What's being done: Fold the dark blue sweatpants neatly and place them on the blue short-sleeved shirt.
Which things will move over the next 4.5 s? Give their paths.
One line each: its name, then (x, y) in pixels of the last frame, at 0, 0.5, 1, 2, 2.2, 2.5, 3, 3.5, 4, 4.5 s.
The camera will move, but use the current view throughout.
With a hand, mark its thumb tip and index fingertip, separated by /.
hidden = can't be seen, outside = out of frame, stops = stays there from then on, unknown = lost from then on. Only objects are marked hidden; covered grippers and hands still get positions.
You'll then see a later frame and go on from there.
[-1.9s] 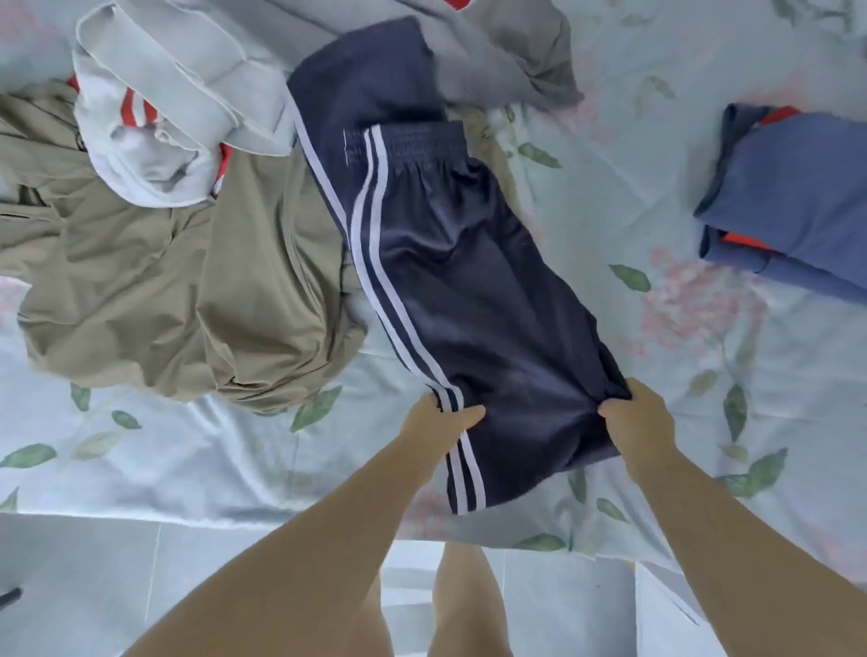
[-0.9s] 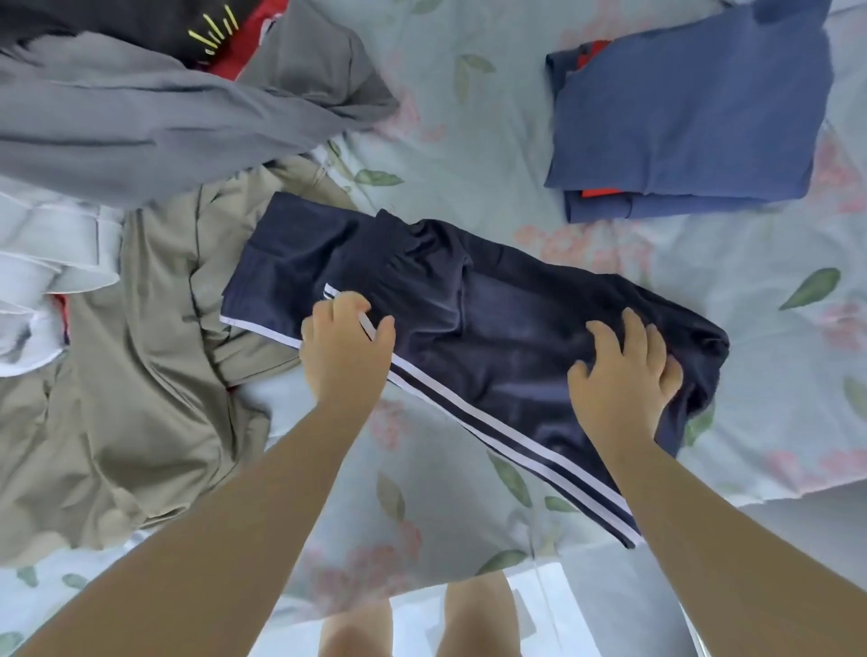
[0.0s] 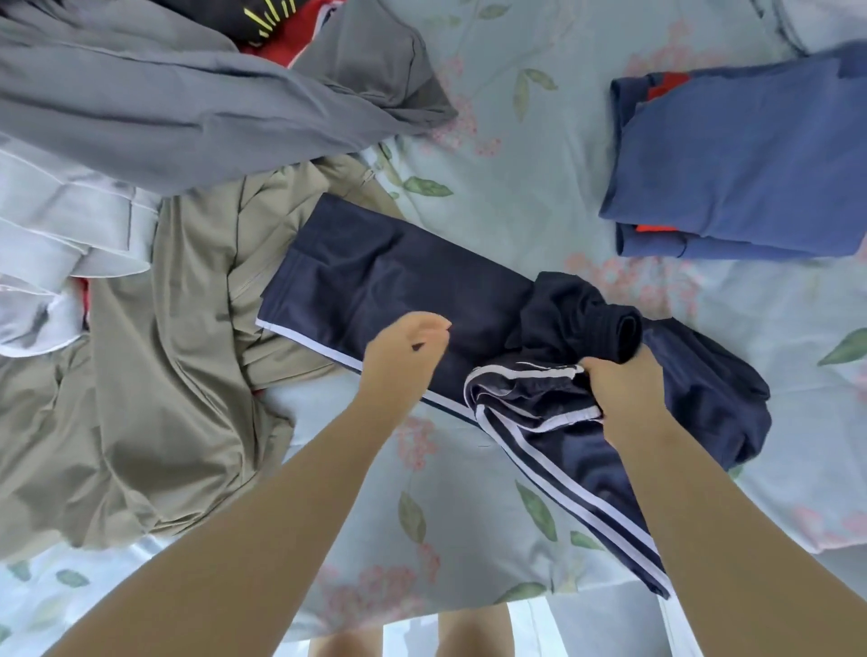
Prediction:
dark blue sweatpants with white stripes: (555, 359) (560, 363) (583, 403) (560, 366) (591, 365) (599, 387) (612, 412) (637, 423) (633, 413) (618, 409)
left hand: (438, 332)/(448, 323) (349, 323)/(317, 330) (509, 380)/(533, 371) (311, 310)/(300, 304) (356, 317)/(343, 328) (481, 330)/(466, 337) (505, 339)/(488, 338) (560, 312)/(551, 301) (582, 383)/(623, 346) (551, 325)/(533, 262)
right hand: (583, 364)/(591, 349) (596, 379)/(629, 348) (557, 300)/(548, 305) (636, 341)/(648, 324) (700, 346)/(715, 329) (736, 430)/(754, 385) (574, 416)/(621, 361) (740, 495)/(743, 481) (684, 458)/(738, 429) (660, 427)/(688, 398)

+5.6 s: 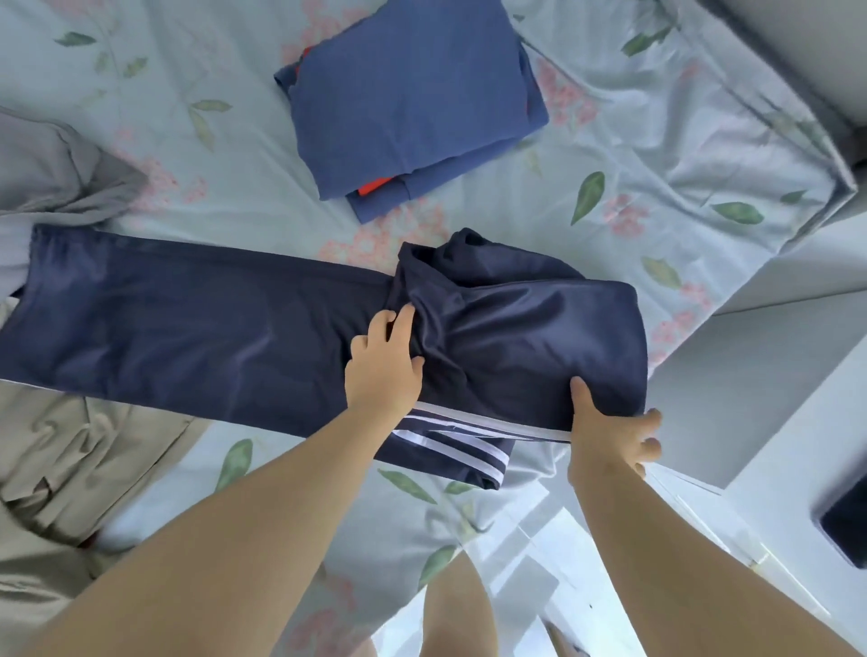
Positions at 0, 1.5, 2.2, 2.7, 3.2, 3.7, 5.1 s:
dark blue sweatpants with white stripes: (433, 345) (318, 308) (279, 312) (277, 329) (264, 347) (283, 331) (243, 381)
left hand: (416, 350)/(404, 298) (202, 318)/(175, 317) (132, 330)/(130, 319) (134, 351)/(99, 351) (116, 346)/(101, 324) (241, 371)/(224, 386) (219, 502)/(222, 466)
right hand: (574, 377)/(640, 407) (245, 332)/(266, 248) (205, 378)/(221, 321) (218, 402)/(232, 355) (200, 268)/(207, 265) (360, 291)/(363, 239) (370, 257)/(348, 252)

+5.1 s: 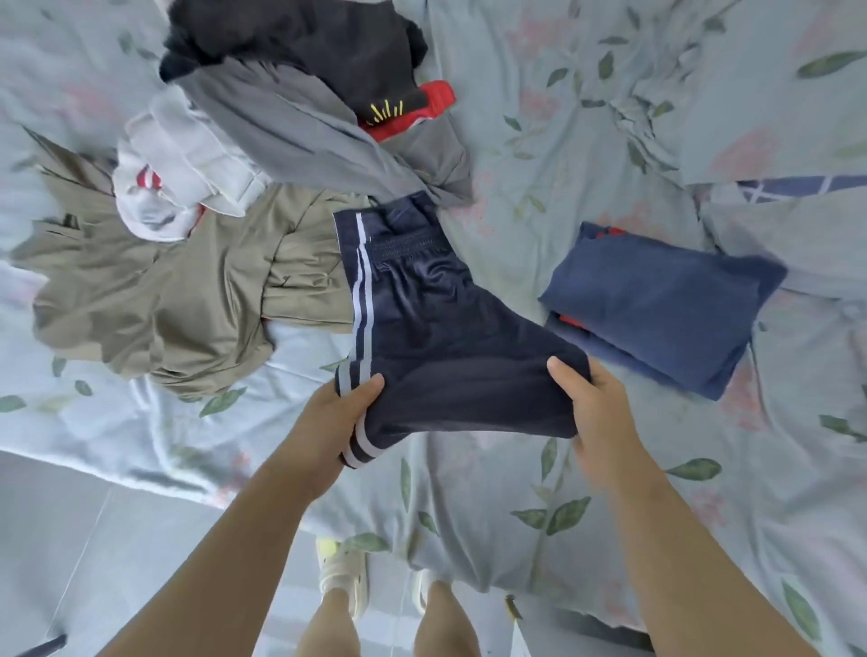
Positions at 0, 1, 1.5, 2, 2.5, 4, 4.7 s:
dark blue sweatpants with white stripes: (440, 345) (445, 118) (497, 41) (429, 233) (445, 182) (344, 556) (402, 410)
left hand: (379, 376)/(395, 365) outside unknown

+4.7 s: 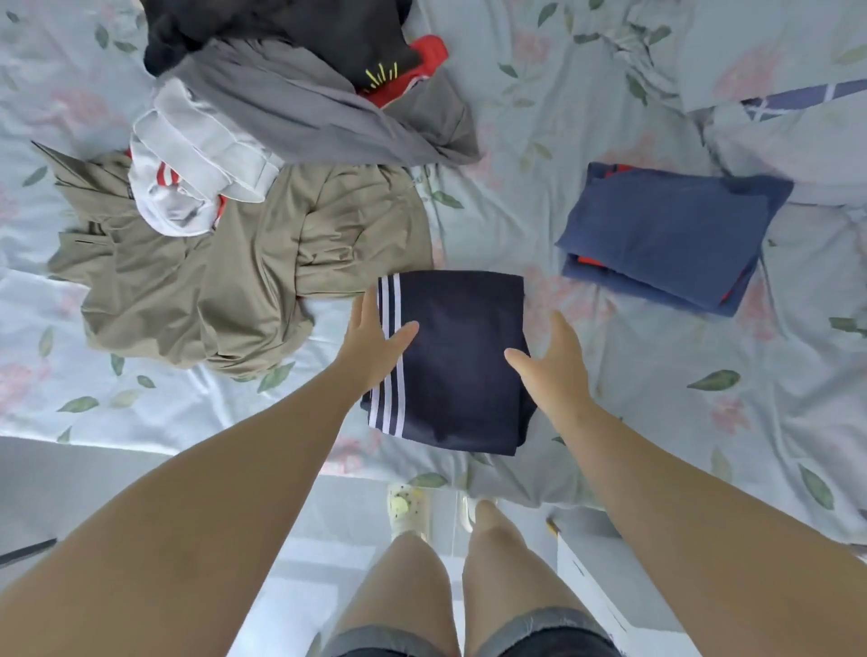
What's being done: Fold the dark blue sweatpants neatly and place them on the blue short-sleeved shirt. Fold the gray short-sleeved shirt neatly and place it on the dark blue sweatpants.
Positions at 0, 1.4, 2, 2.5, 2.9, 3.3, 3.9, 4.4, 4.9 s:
dark blue sweatpants with white stripes: (450, 360) (549, 340) (749, 179) (654, 235) (664, 250) (687, 240) stops
left hand: (412, 320)/(371, 280) (515, 321)/(520, 310) (739, 98)/(698, 43) (625, 219)/(585, 217) (626, 244)/(604, 238) (577, 262)/(569, 253) (324, 290)/(331, 285) (278, 269)/(286, 263) (263, 172)/(254, 157)
right hand: (510, 347)/(548, 305) (574, 354)/(583, 344) (752, 191)/(747, 191) (750, 258)/(775, 252) (704, 272)/(710, 250) (661, 280)/(660, 260) (393, 296)/(398, 289) (356, 299)/(362, 294) (351, 245)/(357, 241)

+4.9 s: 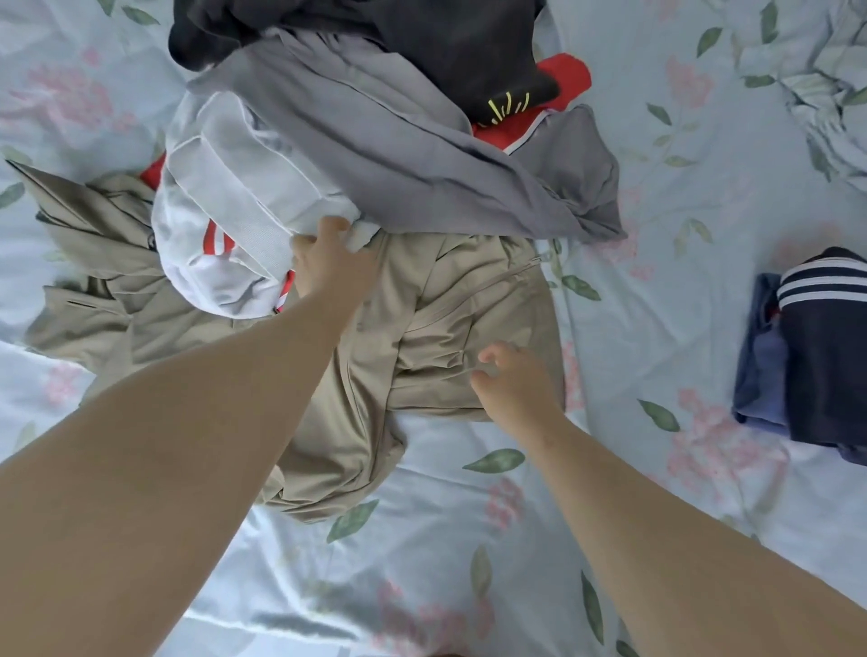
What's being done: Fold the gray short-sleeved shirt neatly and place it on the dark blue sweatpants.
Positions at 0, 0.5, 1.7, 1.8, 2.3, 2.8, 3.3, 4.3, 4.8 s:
gray printed short-sleeved shirt: (406, 163) (412, 156) (378, 267) (381, 266) (514, 301) (608, 360) (638, 401) (704, 440) (704, 348)
left hand: (358, 249)/(342, 222) (405, 205)/(401, 219) (454, 300)/(457, 305) (455, 300)/(462, 305) (633, 282)/outside unknown
right hand: (481, 369)/(479, 353) (517, 369)/(512, 351) (568, 404)/(557, 379) (563, 397)/(554, 363) (694, 438)/(763, 464) outside unknown

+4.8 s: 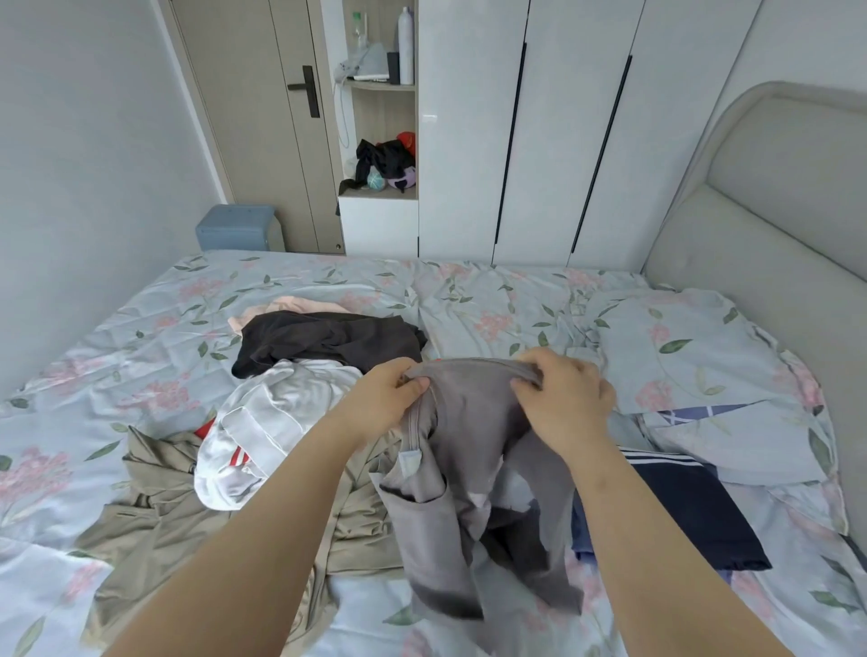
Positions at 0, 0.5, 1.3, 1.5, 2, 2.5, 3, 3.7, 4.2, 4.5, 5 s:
gray printed short-sleeved shirt: (481, 474) (473, 479) (516, 591) outside hidden outside (505, 517) (486, 528) (481, 535) stops
left hand: (423, 378)/(423, 391) (432, 431)/(430, 438) (341, 394)/(328, 418) (240, 436)/(210, 493) unknown
right hand: (516, 373)/(510, 361) (549, 349)/(534, 356) (833, 465)/(813, 466) outside unknown

